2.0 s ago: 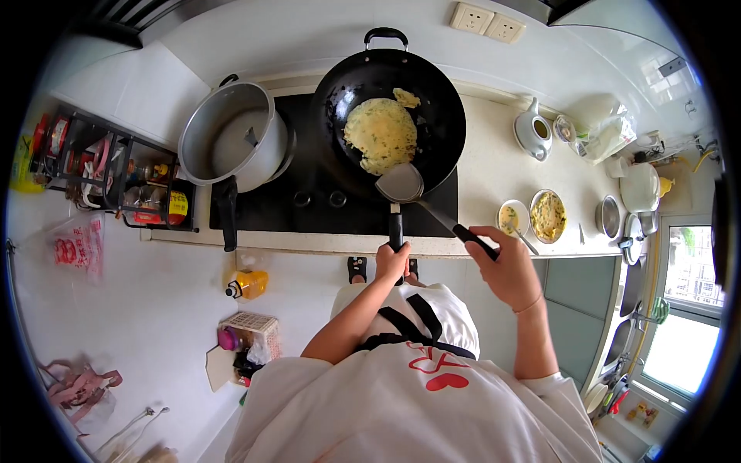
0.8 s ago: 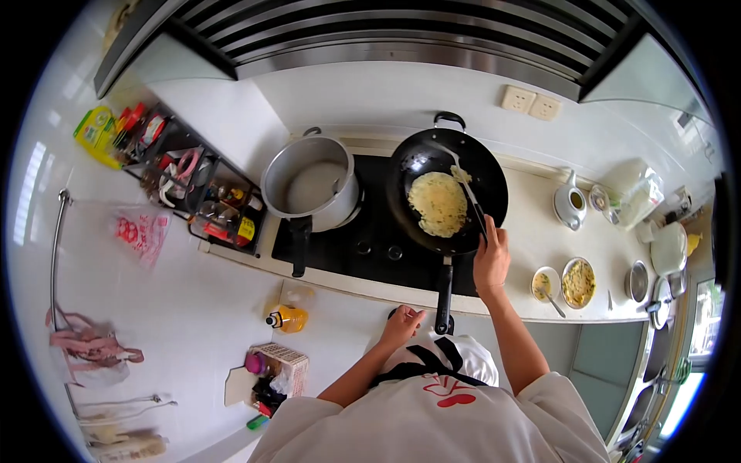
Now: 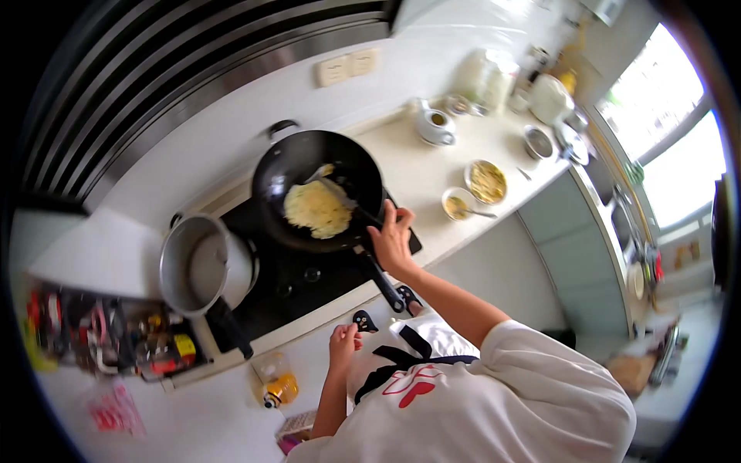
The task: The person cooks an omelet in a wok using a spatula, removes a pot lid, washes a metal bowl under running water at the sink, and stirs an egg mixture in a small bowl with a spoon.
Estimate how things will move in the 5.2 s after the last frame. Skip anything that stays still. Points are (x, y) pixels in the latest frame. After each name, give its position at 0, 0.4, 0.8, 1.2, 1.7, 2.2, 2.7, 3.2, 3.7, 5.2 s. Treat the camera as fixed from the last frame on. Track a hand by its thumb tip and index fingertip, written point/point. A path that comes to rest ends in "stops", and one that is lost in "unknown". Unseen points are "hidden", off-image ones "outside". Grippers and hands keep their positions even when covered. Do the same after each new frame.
metal spoon: (477, 213) (477, 213) (477, 213) (477, 213) (472, 207) (475, 207) (468, 201) (474, 204) (480, 201) hidden
left hand: (354, 325)/(355, 330) (365, 322)/(364, 328) (414, 287)/(409, 303) (464, 288)/(460, 303) (427, 300)/(426, 315) (385, 290)/(380, 308) (372, 299)/(367, 317) (380, 292)/(376, 308) (391, 277)/(387, 292) (539, 196)/(535, 198)
right hand: (373, 229)/(391, 201) (421, 240)/(440, 219) (511, 261)/(519, 251) (506, 230)/(507, 224) (483, 209)/(482, 209) (483, 212)/(481, 208) (479, 203)/(476, 204) (488, 198)/(487, 197) (493, 204)/(488, 201) (524, 229)/(526, 225)

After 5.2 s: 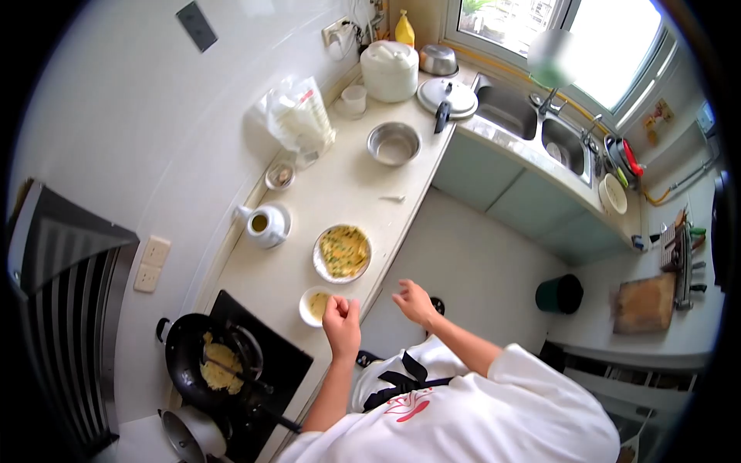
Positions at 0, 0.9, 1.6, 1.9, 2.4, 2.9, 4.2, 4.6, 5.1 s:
shallow steel bowl: (394, 144) (388, 139) (524, 89) (519, 86) (512, 85) (512, 85) (514, 84) (510, 87) (506, 91)
chrome faucet lever: hidden (562, 93) (563, 111) stops
left hand: (355, 299)/(347, 310) (396, 152)/(400, 153) (516, 90)/(515, 93) (513, 87)/(513, 90) (505, 88)/(502, 90) (504, 90)/(503, 91) (506, 87)/(497, 89) (503, 81)/(502, 86) (496, 89)/(490, 92)
right hand: (395, 297)/(403, 283) (540, 169)/(542, 171) (559, 107)/(560, 104) (555, 100)/(557, 98) (524, 75)/(520, 76) (519, 90)/(516, 92) (512, 89)/(512, 89) (520, 100)/(516, 96) (506, 99)/(503, 96)

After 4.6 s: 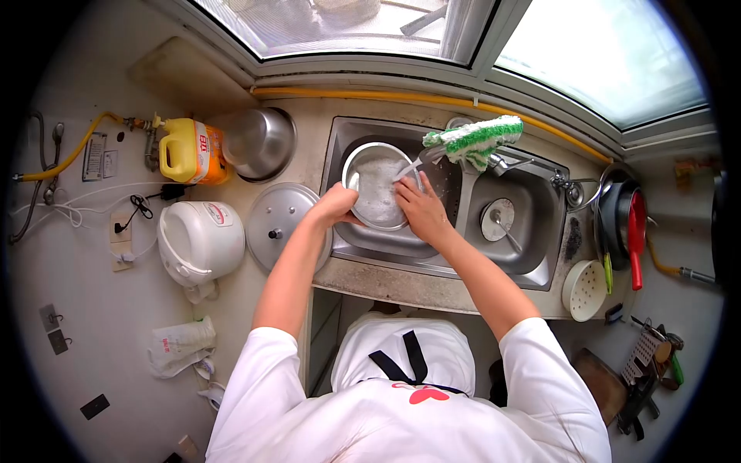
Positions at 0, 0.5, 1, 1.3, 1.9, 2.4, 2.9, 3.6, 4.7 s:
shallow steel bowl: (381, 186) (378, 189) (380, 192) (379, 184) (374, 162) (356, 165) (384, 192) (403, 201) (406, 225)
left hand: (358, 194)/(364, 189) (353, 202)/(346, 200) (352, 201)/(355, 201) (370, 206)/(380, 207) (363, 187)/(343, 166) (345, 195)/(322, 179) (358, 207)/(357, 222) (372, 181)/(362, 180) (332, 222)/(325, 213)
right hand: (408, 208)/(397, 200) (371, 233)/(367, 221) (416, 213)/(401, 200) (395, 240)/(386, 220) (448, 248)/(457, 226) (453, 254)/(461, 233) (439, 242)/(452, 226) (428, 213)/(433, 201) (433, 225)/(439, 205)

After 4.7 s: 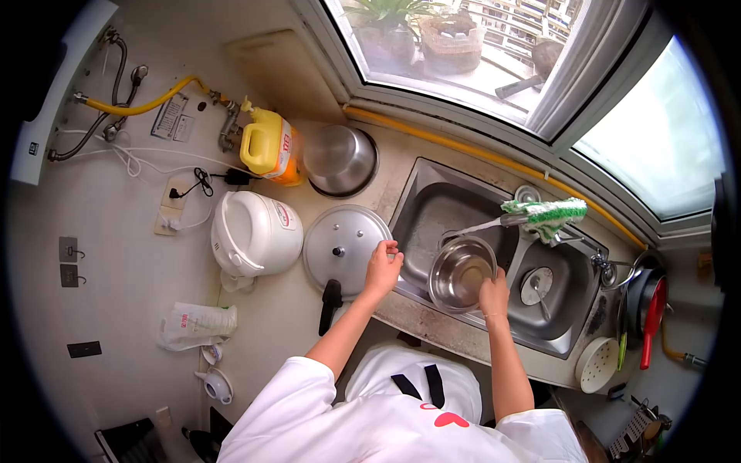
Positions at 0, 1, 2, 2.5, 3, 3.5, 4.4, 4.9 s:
metal spatula with black handle: hidden hidden (230, 461) (230, 461) (230, 461) (230, 461) (203, 458) outside
left hand: (400, 255)/(394, 246) (390, 303)/(386, 293) (353, 436)/(346, 434) outside outside outside outside outside
right hand: (491, 280)/(499, 264) (549, 245)/(575, 251) (413, 320)/(413, 302) (265, 446)/(255, 441) outside outside outside outside

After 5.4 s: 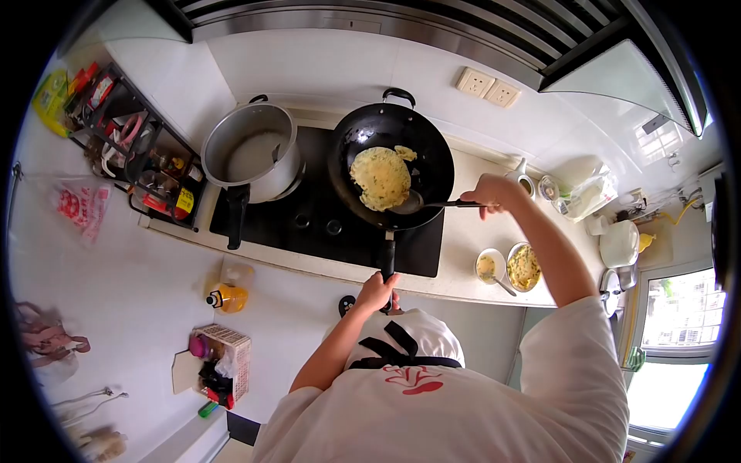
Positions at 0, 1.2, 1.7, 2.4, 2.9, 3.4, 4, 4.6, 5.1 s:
metal spatula with black handle: (438, 205) (428, 176) (445, 204) (479, 220) (469, 214) (463, 215) (440, 227) (428, 243) (433, 221)
omelet with green onion: (381, 178) (398, 133) (386, 170) stops
left hand: (399, 275)/(392, 284) (361, 280)/(361, 285) (333, 276)/(329, 275) (343, 231)/(330, 222) (336, 229)/(334, 221) (338, 237)/(327, 218) (400, 277)/(396, 284) (394, 286)/(390, 293) (396, 286)/(392, 295)
right hand: (460, 198)/(483, 217) (447, 218)/(456, 214) (463, 256)/(472, 252) (492, 281)/(498, 279) (484, 271)/(489, 271) (479, 269)/(483, 271) (467, 252)/(463, 268) (468, 264)/(473, 267) (463, 220)/(478, 226)

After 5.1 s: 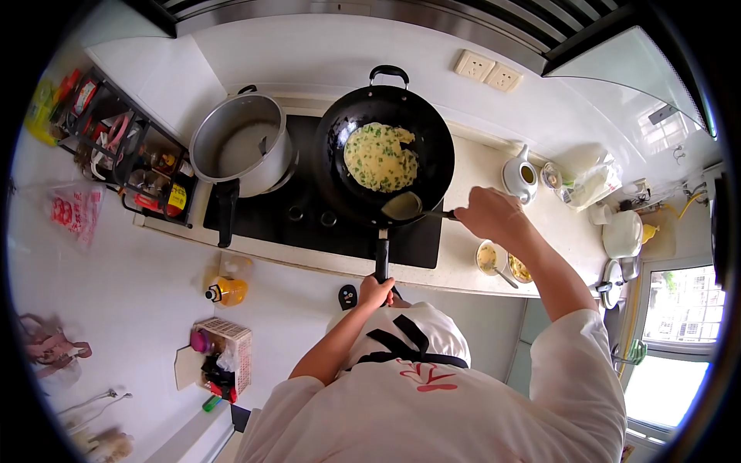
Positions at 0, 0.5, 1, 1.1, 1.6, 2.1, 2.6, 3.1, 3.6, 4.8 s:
metal spatula with black handle: (431, 213) (428, 214) (420, 210) (420, 212) (410, 206) (413, 186) (421, 204) (428, 203) (423, 208) (439, 185)
right hand: (462, 213)/(478, 218) (447, 215)/(457, 224) (445, 219)/(451, 230) (443, 221)/(451, 234) (424, 226)/(430, 242) (425, 212)/(424, 229) (443, 247)/(451, 240) (449, 242)/(458, 236) (452, 248)/(461, 243) (477, 214)/(482, 211)

